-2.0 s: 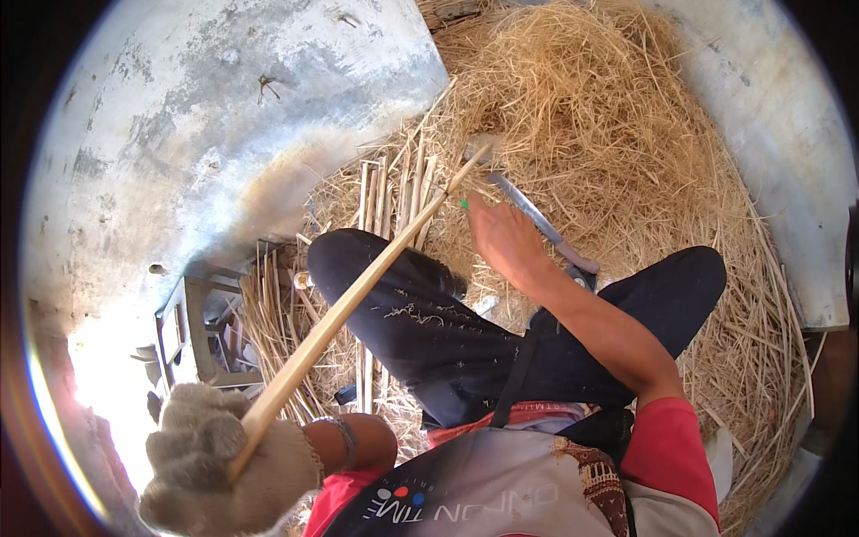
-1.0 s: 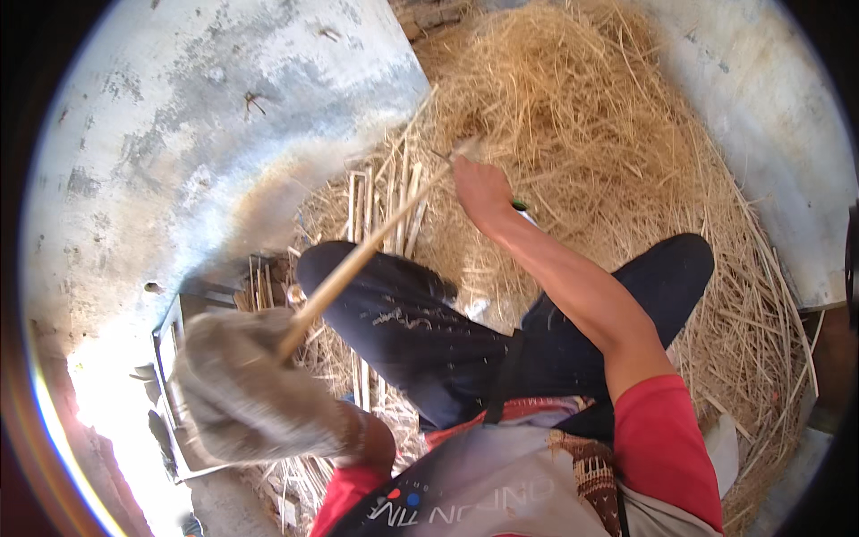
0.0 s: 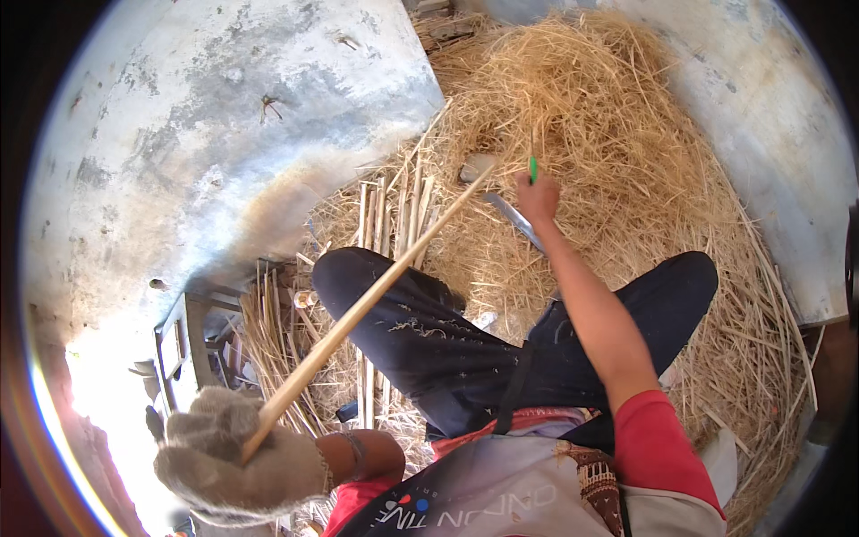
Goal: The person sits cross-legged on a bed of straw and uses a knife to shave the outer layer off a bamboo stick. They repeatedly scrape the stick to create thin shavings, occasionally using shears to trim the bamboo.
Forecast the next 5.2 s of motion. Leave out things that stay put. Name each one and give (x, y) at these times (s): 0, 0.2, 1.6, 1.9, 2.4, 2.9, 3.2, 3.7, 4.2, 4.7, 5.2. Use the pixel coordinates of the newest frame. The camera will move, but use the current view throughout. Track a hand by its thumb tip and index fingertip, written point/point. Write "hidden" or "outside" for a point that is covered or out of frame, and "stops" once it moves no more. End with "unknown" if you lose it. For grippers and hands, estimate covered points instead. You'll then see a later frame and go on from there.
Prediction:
long bamboo strip: (369, 299) (369, 315) (387, 324) (375, 315) (401, 302) (416, 277) (412, 265) (403, 246) (379, 274) (389, 264) (388, 256)
small green-handled knife: (533, 164) (497, 193) (464, 263) (499, 254) (432, 365) (459, 279) (438, 287) (486, 234) (399, 340) (430, 262) (426, 265)
left hand: (211, 428)/(229, 414) (215, 471)/(239, 458) outside/(292, 498) (234, 527)/(260, 482) (361, 487)/(367, 447) (391, 405)/(373, 376) (331, 386)/(340, 358) (299, 378)/(302, 342) (326, 375)/(301, 331) (311, 356)/(314, 328) (303, 348)/(320, 333)
right hand: (505, 172)/(515, 178) (485, 202)/(494, 200) (469, 286)/(476, 279) (496, 268)/(503, 267) (431, 373)/(439, 350) (452, 292)/(466, 285) (443, 286)/(452, 277) (479, 244)/(488, 239) (407, 341)/(415, 323) (420, 293)/(434, 288) (429, 279)/(442, 272)

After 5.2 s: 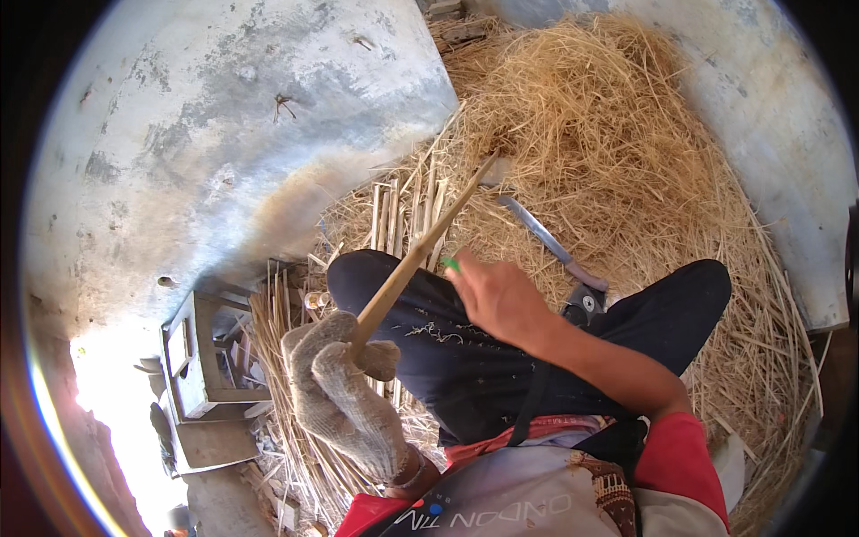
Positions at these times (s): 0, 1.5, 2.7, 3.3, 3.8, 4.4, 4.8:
long bamboo strip: (420, 250) (415, 241) (427, 240) (426, 255) (432, 248) (438, 239) (425, 239)
small green-handled knife: (450, 263) (453, 288) (554, 245) (469, 271) (422, 252) (444, 279) (447, 257)
left hand: (327, 342)/(344, 327) (325, 335)/(335, 321) (338, 336)/(345, 323) (356, 350)/(359, 335) (333, 345)/(342, 333) (344, 350)/(353, 339) (341, 339)/(355, 329)
right hand: (453, 277)/(466, 271) (438, 314)/(450, 301) (548, 262)/(553, 262) (471, 298)/(478, 287) (439, 269)/(447, 255) (458, 291)/(471, 279) (456, 271)/(471, 265)

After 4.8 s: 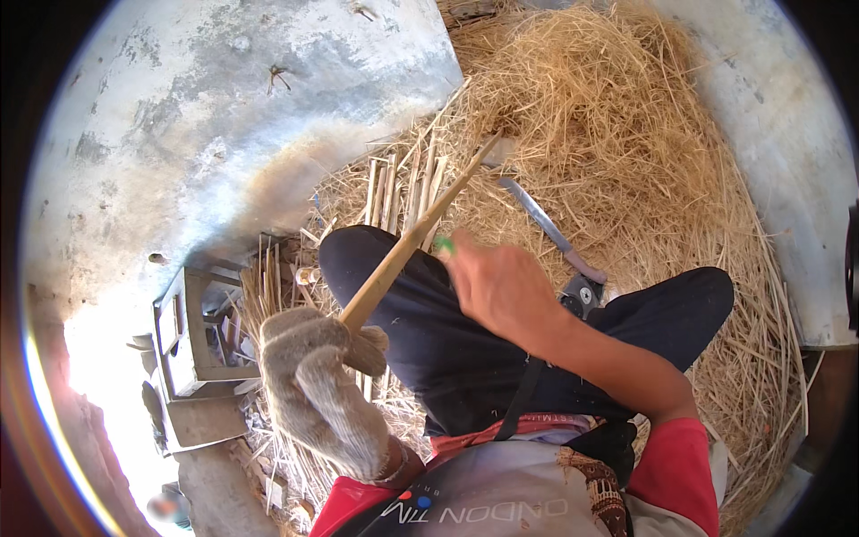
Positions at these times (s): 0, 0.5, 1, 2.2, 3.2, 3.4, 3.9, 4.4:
small green-handled knife: (443, 244) (405, 215) (429, 262) (454, 226) (443, 252) (418, 290) (442, 262) (450, 260)
left hand: (319, 347)/(337, 331) (302, 346)/(326, 334) (311, 349)/(327, 336) (319, 352)/(336, 335) (335, 366)/(345, 349) (345, 373)/(354, 355) (360, 381)/(364, 363) (357, 381)/(363, 365)
right hand: (452, 261)/(469, 254) (418, 240)/(436, 233) (436, 272)/(452, 266) (449, 250)/(466, 245) (436, 273)/(457, 273) (429, 298)/(447, 290) (438, 282)/(458, 281) (453, 272)/(469, 269)

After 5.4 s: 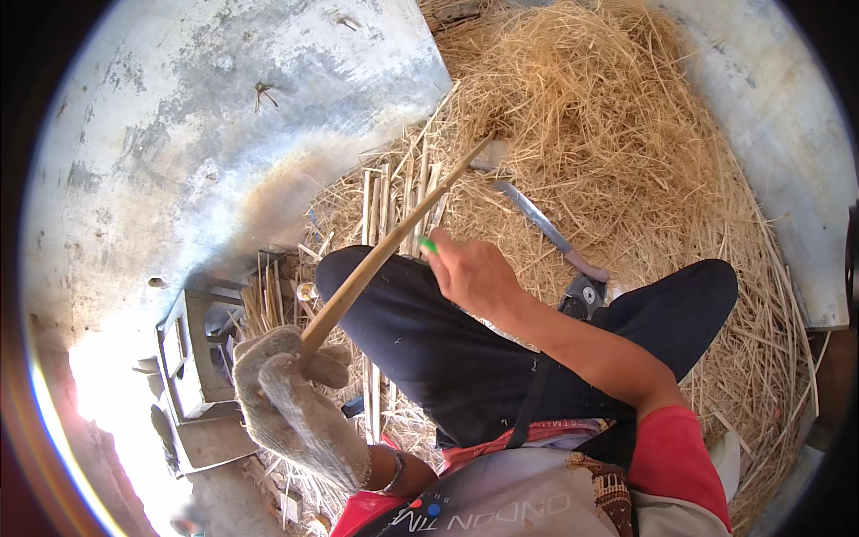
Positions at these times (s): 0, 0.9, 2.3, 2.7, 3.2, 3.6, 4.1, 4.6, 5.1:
long bamboo strip: (388, 246) (415, 226) (393, 261) (401, 265) (424, 267) (437, 261) (425, 256) (414, 252) (398, 244)
small green-handled knife: (424, 243) (493, 190) (421, 243) (490, 239) (444, 267) (459, 262) (467, 228) (457, 221) (409, 283)
left hand: (310, 375)/(334, 370) (334, 385)/(352, 378) (270, 352)/(319, 367) (284, 360)/(330, 372) (333, 363)/(373, 387) (340, 367)/(376, 383) (301, 352)/(352, 377) (282, 352)/(336, 374) (243, 349)/(298, 352)
right hand: (435, 245)/(445, 238) (490, 195)/(498, 193) (447, 250)/(453, 242) (493, 256)/(500, 251) (452, 278)/(465, 273) (464, 267)/(472, 256) (468, 242)/(476, 232) (469, 231)/(476, 221) (433, 292)/(429, 266)

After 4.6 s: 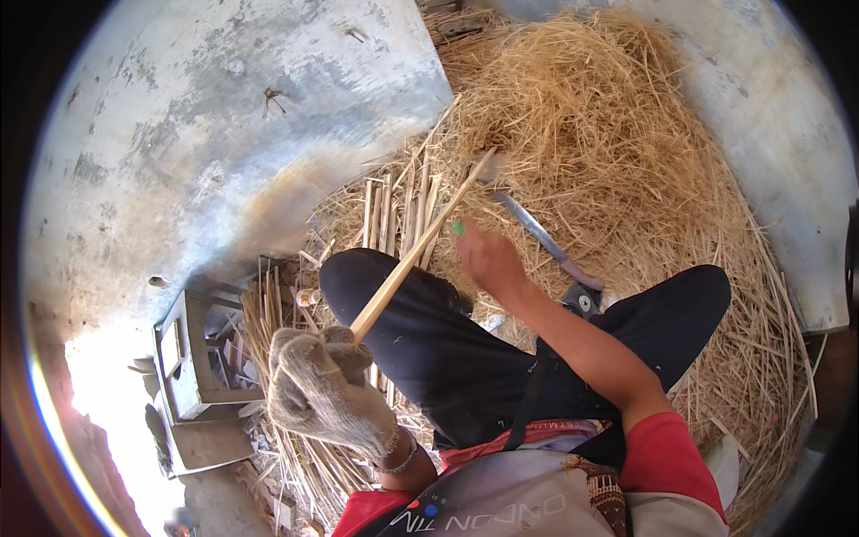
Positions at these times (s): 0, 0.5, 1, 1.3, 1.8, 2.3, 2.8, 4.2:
long bamboo strip: (420, 246) (405, 239) (399, 243) (387, 239) (385, 247) (414, 245) (442, 238) (419, 244)
small green-handled knife: (456, 228) (411, 283) (434, 239) (417, 245) (402, 267) (445, 235) (454, 237) (422, 263)
left hand: (292, 335)/(341, 361) (253, 330)/(305, 340) (233, 334)/(297, 336) (218, 333)/(281, 330) (219, 337)/(285, 332) (285, 340)/(324, 341) (336, 379)/(352, 357) (310, 351)/(341, 355)
right hand: (468, 239)/(474, 229) (434, 292)/(430, 267) (439, 264)/(454, 260) (425, 263)/(439, 260) (424, 274)/(437, 267) (448, 253)/(461, 251) (468, 250)/(477, 244) (435, 273)/(444, 266)

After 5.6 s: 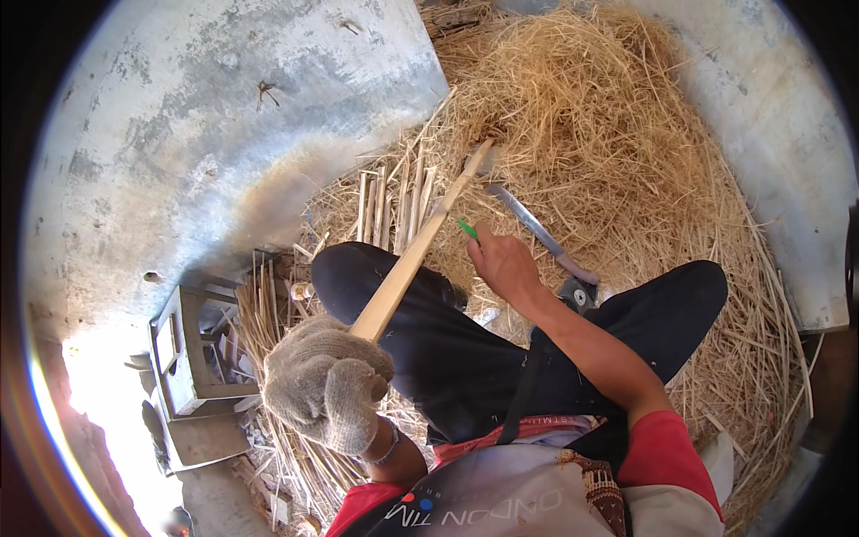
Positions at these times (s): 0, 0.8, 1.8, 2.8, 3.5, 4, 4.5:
long bamboo strip: (423, 242) (394, 227) (383, 239) (364, 240) (368, 239) (380, 232) (378, 229)
small green-handled knife: (464, 227) (465, 189) (430, 227) (442, 193) (414, 228) (437, 217) (441, 206)
left hand: (354, 362)/(365, 373) (258, 310)/(305, 336) (287, 324)/(302, 337) (245, 317)/(288, 330) (232, 317)/(274, 347) (236, 314)/(287, 340) (227, 326)/(282, 335)
right hand: (471, 235)/(481, 231) (469, 199)/(480, 195) (447, 233)/(458, 231) (446, 209)/(455, 210) (421, 244)/(432, 241) (441, 232)/(448, 230) (450, 222)/(459, 218)

